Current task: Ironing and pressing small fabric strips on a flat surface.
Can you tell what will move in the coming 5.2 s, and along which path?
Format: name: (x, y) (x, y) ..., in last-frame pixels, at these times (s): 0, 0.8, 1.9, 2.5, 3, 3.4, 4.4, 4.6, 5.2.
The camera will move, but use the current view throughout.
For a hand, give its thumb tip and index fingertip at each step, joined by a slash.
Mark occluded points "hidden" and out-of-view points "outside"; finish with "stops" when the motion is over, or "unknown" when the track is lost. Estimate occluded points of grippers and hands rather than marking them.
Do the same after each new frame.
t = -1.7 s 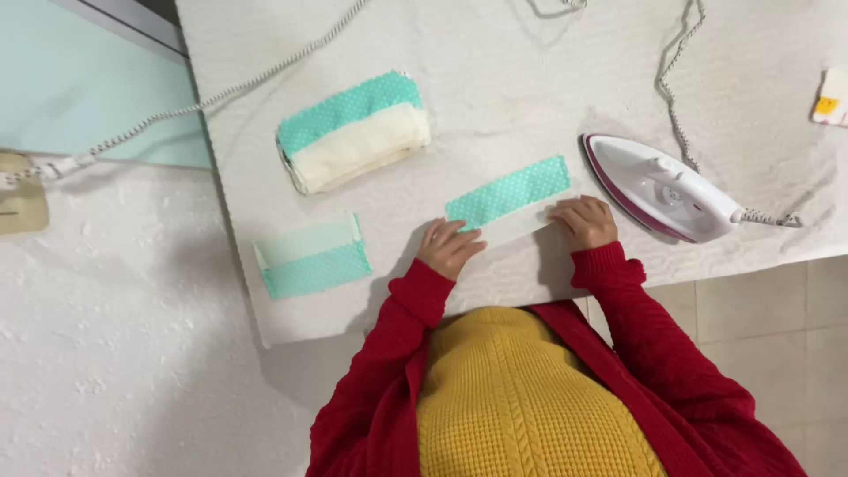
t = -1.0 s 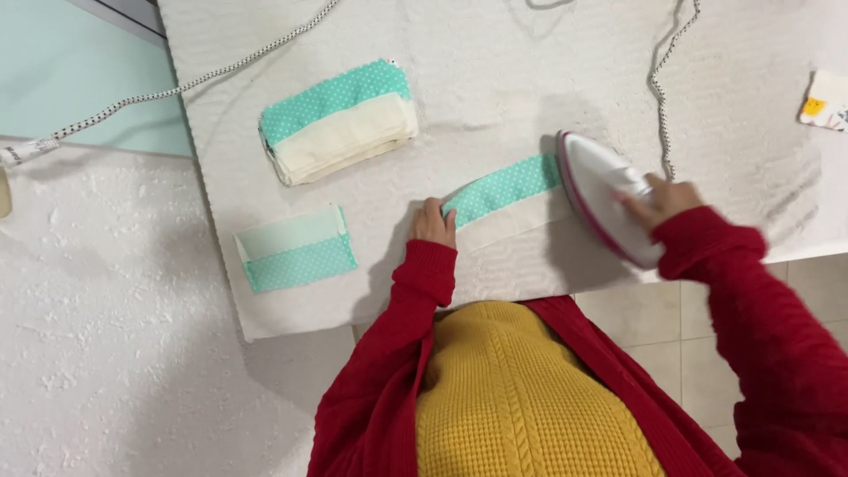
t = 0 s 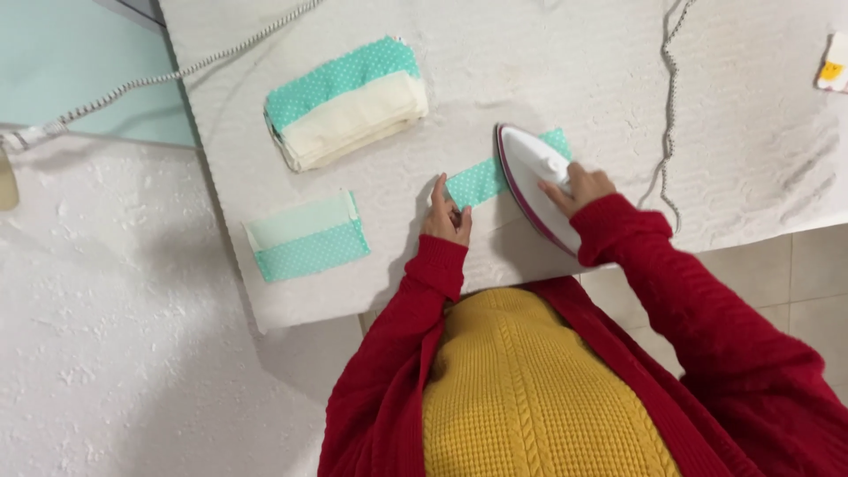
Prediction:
white and magenta iron: (543, 188) (512, 199) (492, 208) (510, 193) (537, 182) (543, 174) (638, 159) stops
teal and cream fabric strip: (485, 193) (491, 203) (491, 203) (491, 203) (491, 203) (491, 203) (491, 203) (491, 203) (518, 196)
left hand: (468, 209)/(438, 174) (444, 221)/(441, 198) (454, 222)/(435, 187) (467, 218)/(447, 180) (487, 219)/(466, 178) (484, 226)/(463, 186) (444, 256)/(444, 257) (446, 253)/(446, 249) (467, 240)/(468, 234)
right hand: (543, 180)/(567, 181) (509, 189)/(536, 192) (486, 209)/(519, 205) (510, 188)/(536, 192) (533, 176)/(560, 179) (545, 173)/(575, 176) (555, 203)/(555, 183) (472, 266)/(471, 237) (493, 242)/(494, 220)

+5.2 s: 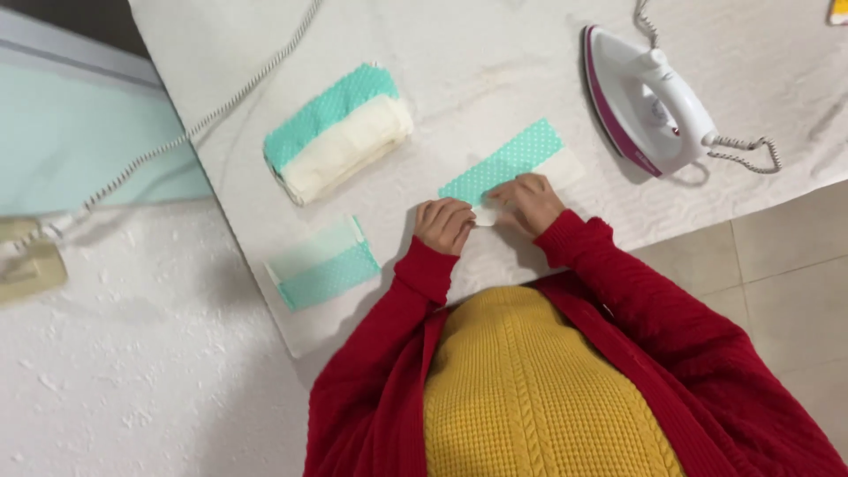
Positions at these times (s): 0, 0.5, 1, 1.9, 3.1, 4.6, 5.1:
white and magenta iron: (645, 106) (645, 106) (645, 106) (645, 106) (645, 106) (592, 133) (583, 128)
teal and cream fabric strip: (509, 170) (502, 196) (491, 202) (494, 185) (498, 188) stops
left hand: (470, 222)/(469, 216) (503, 149)/(502, 129) (471, 163)/(470, 127) (457, 137)/(458, 132) (450, 170)/(458, 144) (494, 168)/(499, 130) (497, 169)/(487, 131)
right hand: (497, 219)/(493, 197) (512, 196)/(510, 180) (497, 142)/(502, 113) (512, 125)/(511, 120) (525, 132)/(512, 125) (580, 149)/(616, 124) (574, 143)/(604, 115)

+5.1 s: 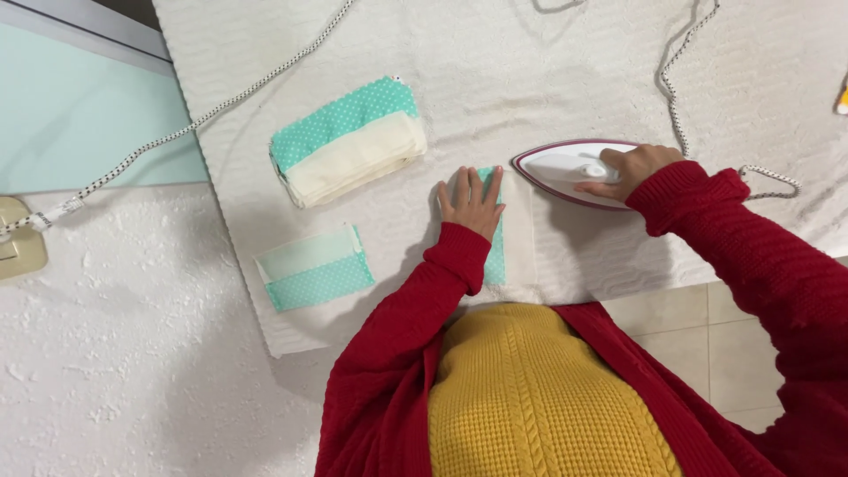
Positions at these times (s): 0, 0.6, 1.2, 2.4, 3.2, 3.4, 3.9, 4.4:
white and magenta iron: (587, 174) (577, 172) (550, 166) (512, 163) (516, 161) (533, 169) (593, 179) (524, 164)
left hand: (502, 205)/(498, 168) (496, 203)/(483, 173) (468, 201)/(453, 173) (432, 210)/(425, 176) (435, 208)/(429, 174) (445, 211)/(461, 178) (481, 215)/(468, 177) (450, 209)/(433, 183)
right hand: (580, 191)/(610, 167) (568, 195)/(600, 172) (542, 188)/(571, 162) (502, 185)/(533, 159) (505, 179)/(536, 155) (520, 183)/(551, 163) (577, 185)/(617, 176) (508, 180)/(541, 162)

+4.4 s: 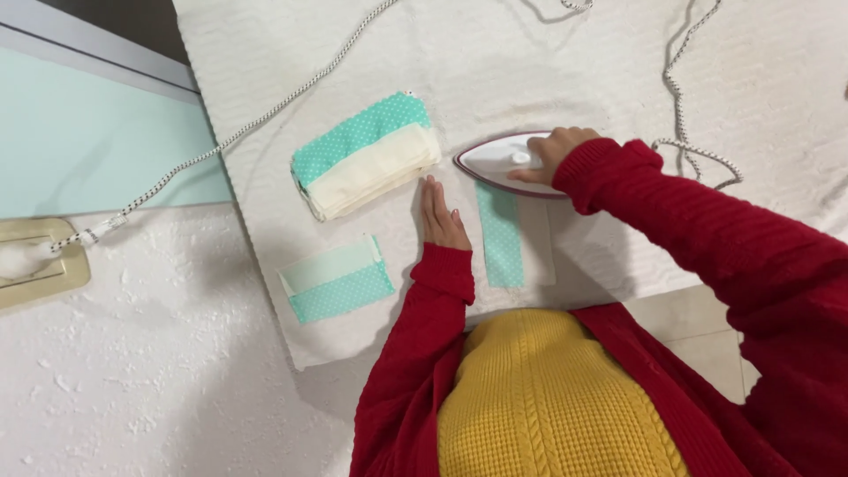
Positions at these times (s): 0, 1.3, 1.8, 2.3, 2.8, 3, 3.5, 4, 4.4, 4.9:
white and magenta iron: (526, 163) (527, 162) (612, 176) (662, 166) stops
teal and cream fabric strip: (515, 231) (515, 231) (515, 231) (513, 221) (509, 215) (513, 210) (496, 206) stops
left hand: (456, 211)/(437, 184) (454, 203)/(443, 175) (497, 168)/(496, 162) (505, 168)/(502, 167) (454, 209)/(435, 181) (479, 260)/(457, 232) (513, 159)/(524, 131) (515, 160)/(515, 151) (507, 158)/(514, 154) (502, 164)/(514, 156)
right hand: (511, 179)/(544, 162) (513, 176)/(549, 166) (600, 176)/(638, 174) (555, 187)/(567, 156) (554, 216)/(548, 203) (524, 173)/(530, 140) (533, 167)/(541, 145) (544, 165)/(546, 158) (549, 167)/(548, 163) (552, 167)/(549, 161)

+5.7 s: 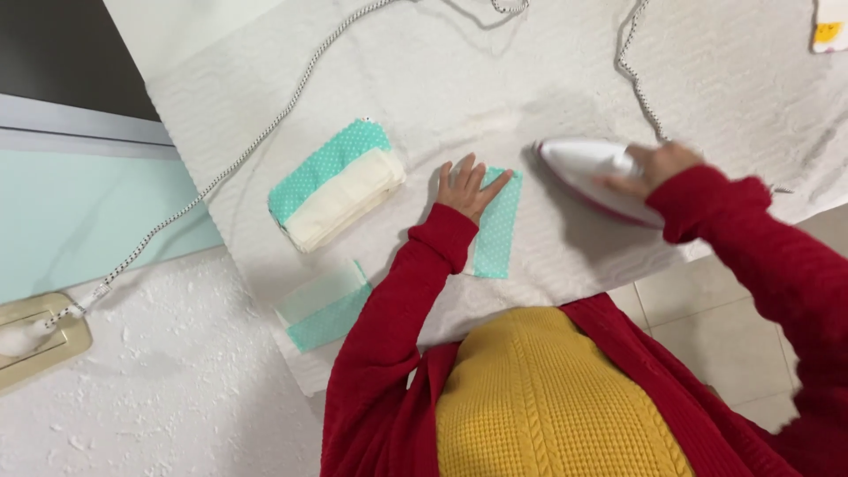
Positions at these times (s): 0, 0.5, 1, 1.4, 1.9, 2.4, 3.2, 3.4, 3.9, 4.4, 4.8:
white and magenta iron: (611, 179) (587, 187) (562, 178) (556, 174) (544, 175) (515, 171) (556, 185) (574, 189) (511, 172) (496, 161) (494, 160)
left hand: (467, 188)/(510, 167) (467, 193)/(498, 164) (455, 199)/(472, 169) (450, 195)/(461, 163) (447, 195)/(451, 166) (450, 214)/(429, 180) (481, 205)/(468, 168) (477, 202)/(466, 165) (469, 228)/(439, 195) stops
right hand: (601, 180)/(624, 162) (572, 199)/(611, 183) (547, 190)/(585, 170) (539, 185)/(580, 166) (529, 184)/(570, 168) (499, 180)/(537, 160) (541, 192)/(582, 178) (560, 197)/(600, 184) (499, 183)/(533, 162) (484, 170)/(517, 147) (482, 169)/(514, 145)

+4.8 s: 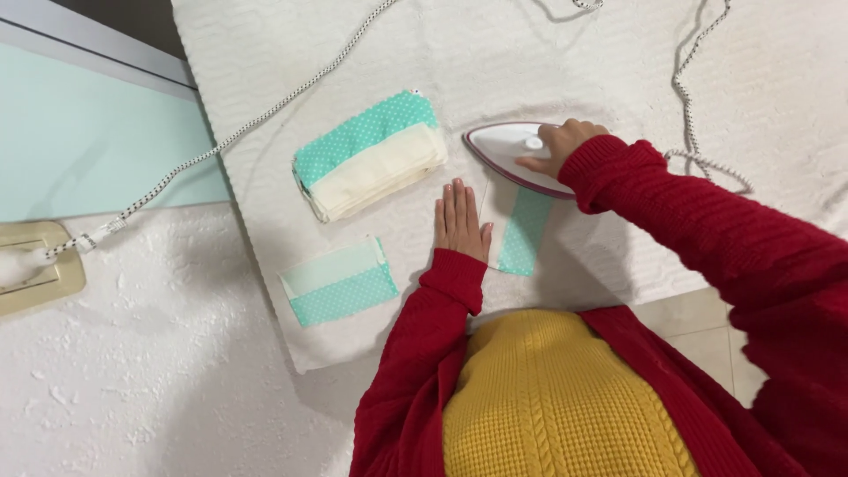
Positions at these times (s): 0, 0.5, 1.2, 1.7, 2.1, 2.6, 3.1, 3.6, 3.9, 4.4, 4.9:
white and magenta iron: (533, 156) (532, 155) (558, 166) (651, 151) (673, 141) stops
teal and cream fabric strip: (511, 223) (511, 223) (511, 223) (511, 223) (500, 227) (460, 248) (325, 278) (338, 279) stops
teal and cream fabric strip: (370, 152) (370, 152) (370, 152) (370, 152) (370, 152) (370, 152) (370, 152) (370, 152) (353, 146) (431, 184) (540, 185)
left hand: (490, 223)/(466, 187) (490, 224)/(466, 188) (470, 247)/(460, 232) (480, 267)/(464, 257) (480, 263)/(457, 245) (435, 266)/(419, 261) (282, 266)/(256, 251) (319, 199)/(313, 185) (311, 189)/(306, 185) (402, 183)/(398, 173) (498, 229)/(517, 225)
right hand: (518, 164)/(550, 145) (518, 163)/(552, 144) (542, 168)/(577, 156) (589, 141)/(616, 113) (507, 169)/(516, 152) (483, 195)/(489, 183) (379, 246)/(380, 224) (439, 226)/(444, 205) (434, 227)/(437, 208) (463, 186)/(454, 175) (597, 182)/(579, 169)

